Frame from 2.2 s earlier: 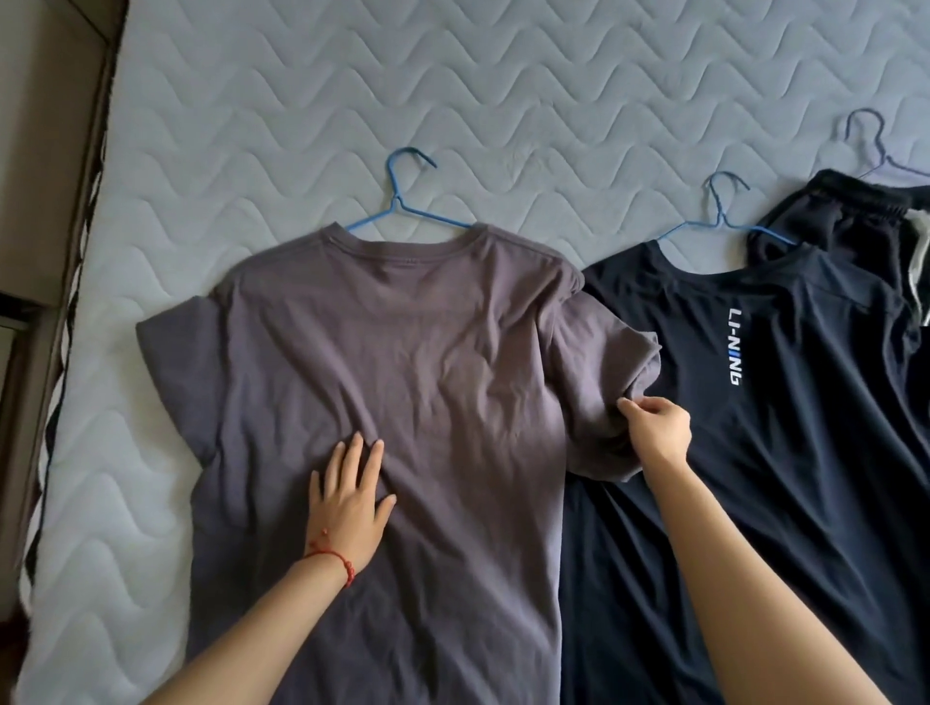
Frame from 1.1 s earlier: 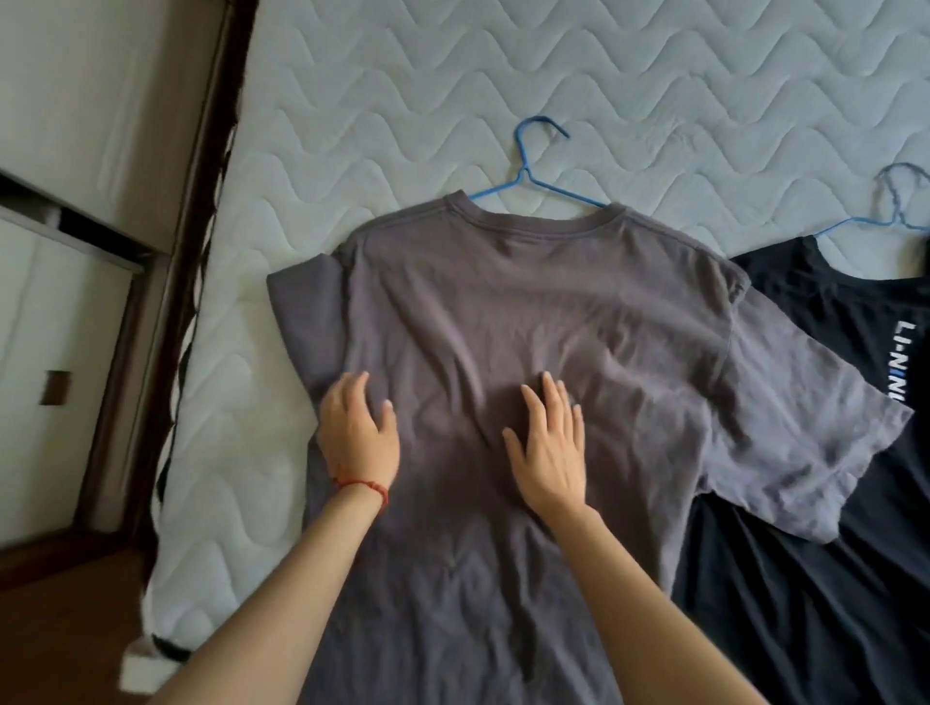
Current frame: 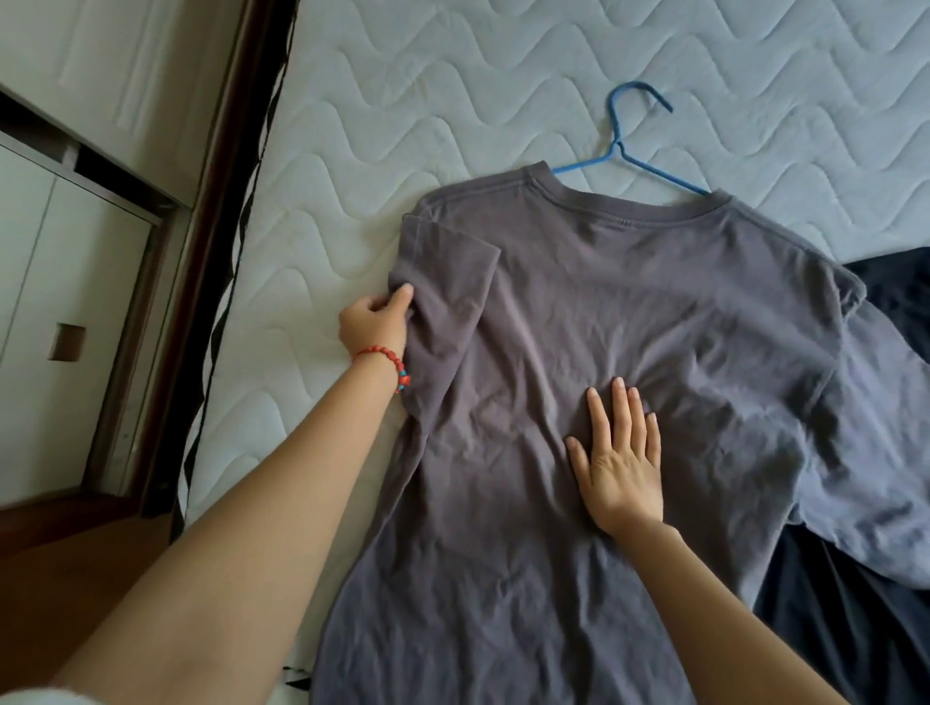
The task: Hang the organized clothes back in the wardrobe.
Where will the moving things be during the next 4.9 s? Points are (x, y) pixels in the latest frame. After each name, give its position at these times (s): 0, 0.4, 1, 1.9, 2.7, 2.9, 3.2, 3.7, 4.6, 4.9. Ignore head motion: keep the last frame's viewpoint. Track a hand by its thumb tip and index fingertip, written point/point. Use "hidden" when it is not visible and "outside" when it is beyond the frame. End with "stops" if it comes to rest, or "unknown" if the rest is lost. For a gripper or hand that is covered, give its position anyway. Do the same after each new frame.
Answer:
gray-purple T-shirt on blue hanger: (567, 436) (560, 436) (563, 452) (550, 467) (558, 489) (551, 493) (561, 543) (550, 554) (544, 457) (544, 457)
left hand: (407, 285)/(391, 295) (217, 361)/(234, 383) (310, 444)/(274, 446) (332, 549)/(322, 559) (323, 679)/(306, 677) outside outside outside (488, 420)/(489, 406) (543, 234)/(540, 213)
right hand: (573, 434)/(597, 389) (571, 438)/(595, 383) (661, 519)/(689, 492) (722, 653)/(672, 639) outside outside outside outside (715, 516)/(728, 478) (701, 481)/(720, 445)

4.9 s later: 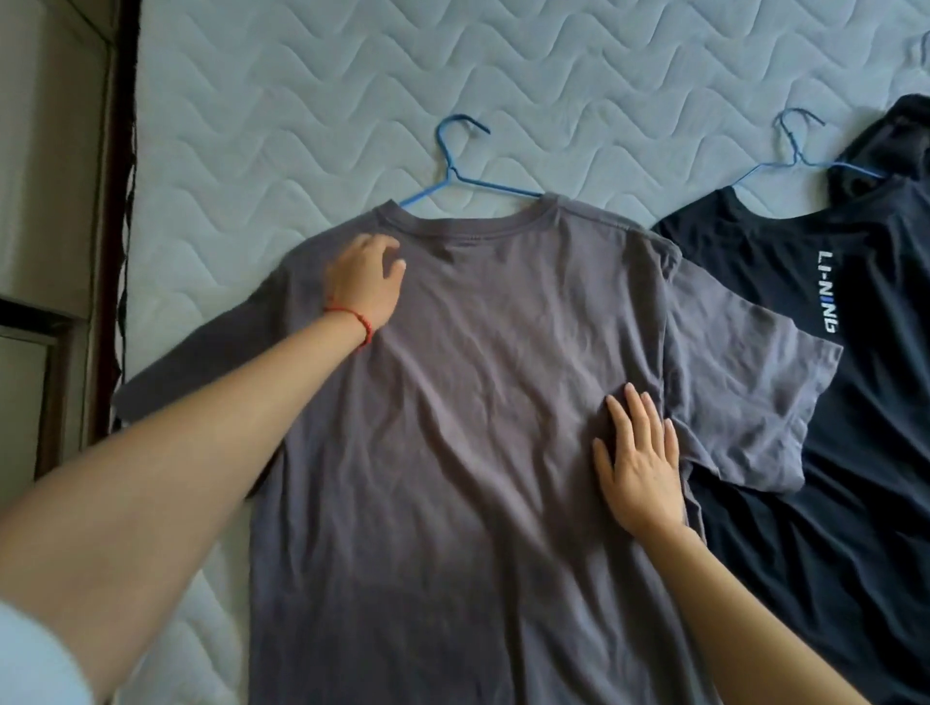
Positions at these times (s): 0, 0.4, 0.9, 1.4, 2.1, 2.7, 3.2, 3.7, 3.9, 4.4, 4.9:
gray-purple T-shirt on blue hanger: (465, 458) (459, 450) (485, 475) (579, 488) (567, 491) outside hidden hidden hidden hidden hidden
black Li-Ning shirt on blue hanger: (857, 443) (857, 443) (857, 443) (857, 443) (833, 410) outside hidden hidden hidden hidden hidden
left hand: (396, 258)/(391, 241) (413, 209)/(404, 202) (437, 206)/(424, 225) (588, 108)/(551, 132) (535, 147)/(513, 177) (367, 297)/(382, 334) unknown
right hand: (600, 438)/(612, 401) (601, 439)/(615, 400) (655, 391)/(644, 368) (799, 206)/(783, 193) (758, 171)/(750, 174) outside/(888, 138) unknown

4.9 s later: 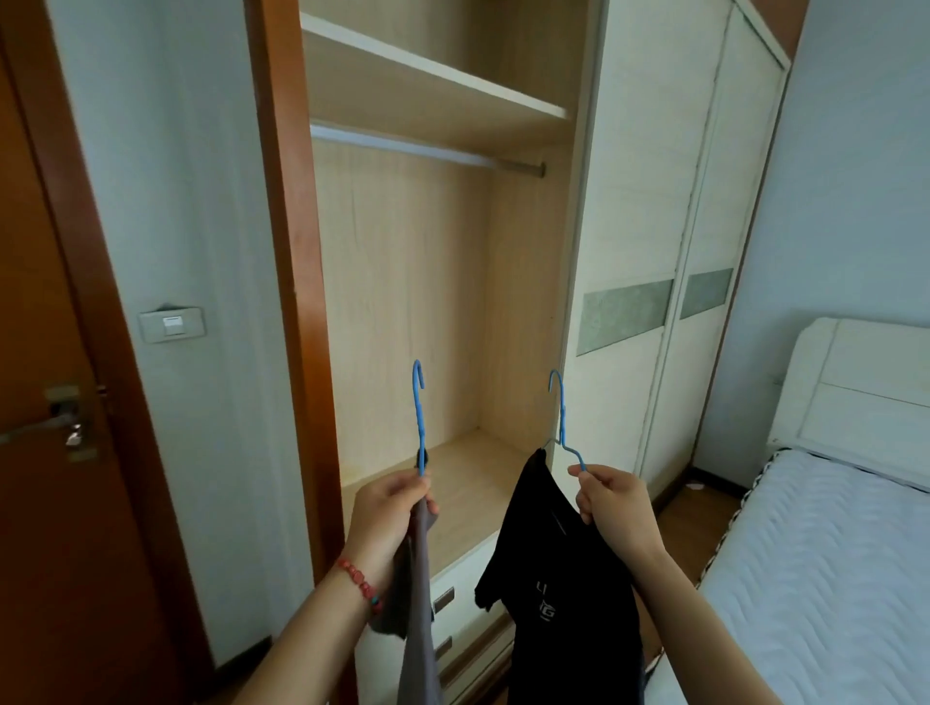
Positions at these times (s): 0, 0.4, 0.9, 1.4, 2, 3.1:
gray-purple T-shirt on blue hanger: (414, 625) (424, 469) (426, 422) (454, 397) (480, 330) (458, 254)
black Li-Ning shirt on blue hanger: (567, 618) (537, 451) (486, 382) (499, 359) (544, 286) (505, 230)
left hand: (428, 471)/(434, 495) (429, 387)/(438, 394) (430, 355)/(437, 351) (459, 336)/(465, 337) (471, 266)/(476, 264) (458, 185)/(462, 189)
right hand: (584, 473)/(577, 494) (565, 383)/(563, 399) (547, 351)/(533, 353) (544, 330)/(534, 339) (544, 264)/(542, 275) (515, 181)/(512, 188)

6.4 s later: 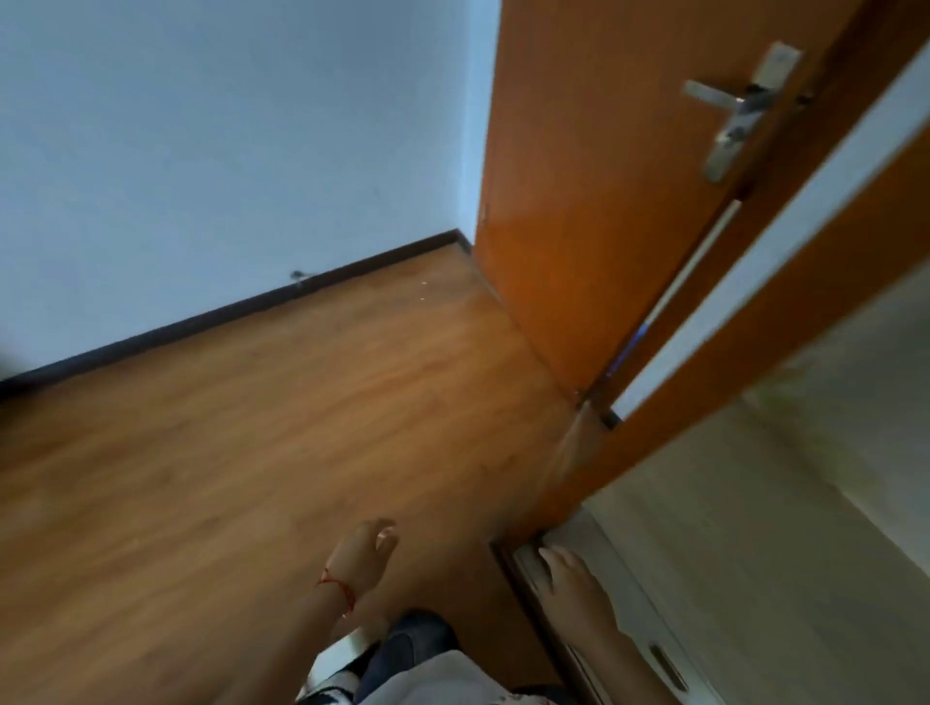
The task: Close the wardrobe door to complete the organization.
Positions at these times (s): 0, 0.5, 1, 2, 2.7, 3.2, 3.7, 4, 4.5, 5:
left hand: (393, 528)/(392, 518) (266, 568)/(269, 566) (177, 594)/(189, 596) outside outside outside outside unknown
right hand: (540, 569)/(539, 534) (416, 463)/(412, 444) (310, 410)/(304, 402) outside outside outside unknown

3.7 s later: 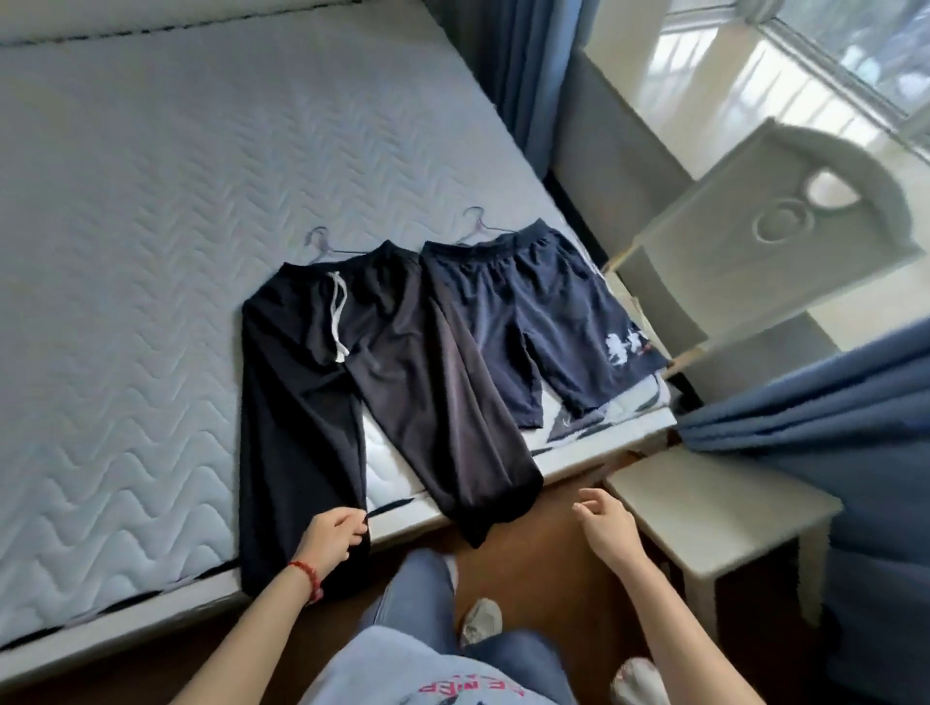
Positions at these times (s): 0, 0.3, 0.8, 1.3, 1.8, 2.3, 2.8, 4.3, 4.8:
black drawstring pants on purple hanger: (356, 371) (356, 371) (356, 371) (356, 371) (378, 357) (374, 345) (380, 337) outside outside
navy shorts on purple hanger: (538, 320) (538, 320) (538, 320) (538, 320) (526, 312) (527, 312) (520, 294) outside outside
left hand: (360, 513)/(370, 516) (364, 451)/(375, 454) (381, 305)/(389, 308) (379, 256)/(385, 265) (364, 246)/(367, 253) (365, 241)/(351, 235) (343, 232)/(334, 228) unknown
right hand: (575, 506)/(576, 495) (554, 415)/(554, 408) (530, 296)/(528, 293) (502, 240)/(504, 236) (501, 238)/(503, 233) (502, 236)/(505, 235) (503, 217)/(503, 223) outside outside

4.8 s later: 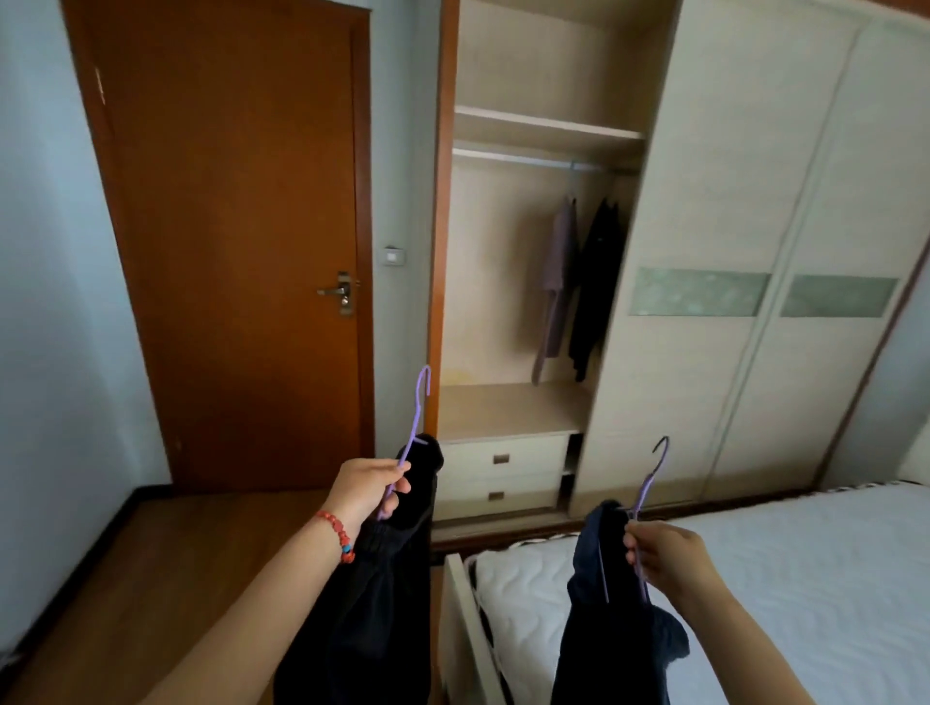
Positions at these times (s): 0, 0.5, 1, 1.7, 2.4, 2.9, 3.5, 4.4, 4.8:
black drawstring pants on purple hanger: (363, 611) (359, 488) (427, 415) (481, 367) (484, 351) (496, 320) (490, 270) (459, 243) (443, 249)
navy shorts on purple hanger: (613, 632) (505, 454) (492, 390) (514, 332) (507, 312) (531, 286) (543, 245) (534, 230) (532, 233)
left hand: (403, 467)/(413, 466) (394, 363)/(399, 364) (443, 322)/(451, 324) (485, 290)/(489, 288) (492, 281)/(493, 278) (501, 252)/(503, 250) (505, 203)/(506, 206) (483, 170)/(484, 173) (469, 180)/(472, 183)
right hand: (625, 526)/(624, 530) (534, 397)/(530, 398) (528, 353)/(521, 355) (538, 308)/(532, 309) (527, 283)/(523, 287) (531, 251)/(529, 254) (535, 198)/(534, 202) (532, 178)/(532, 182) (526, 186)/(526, 191)

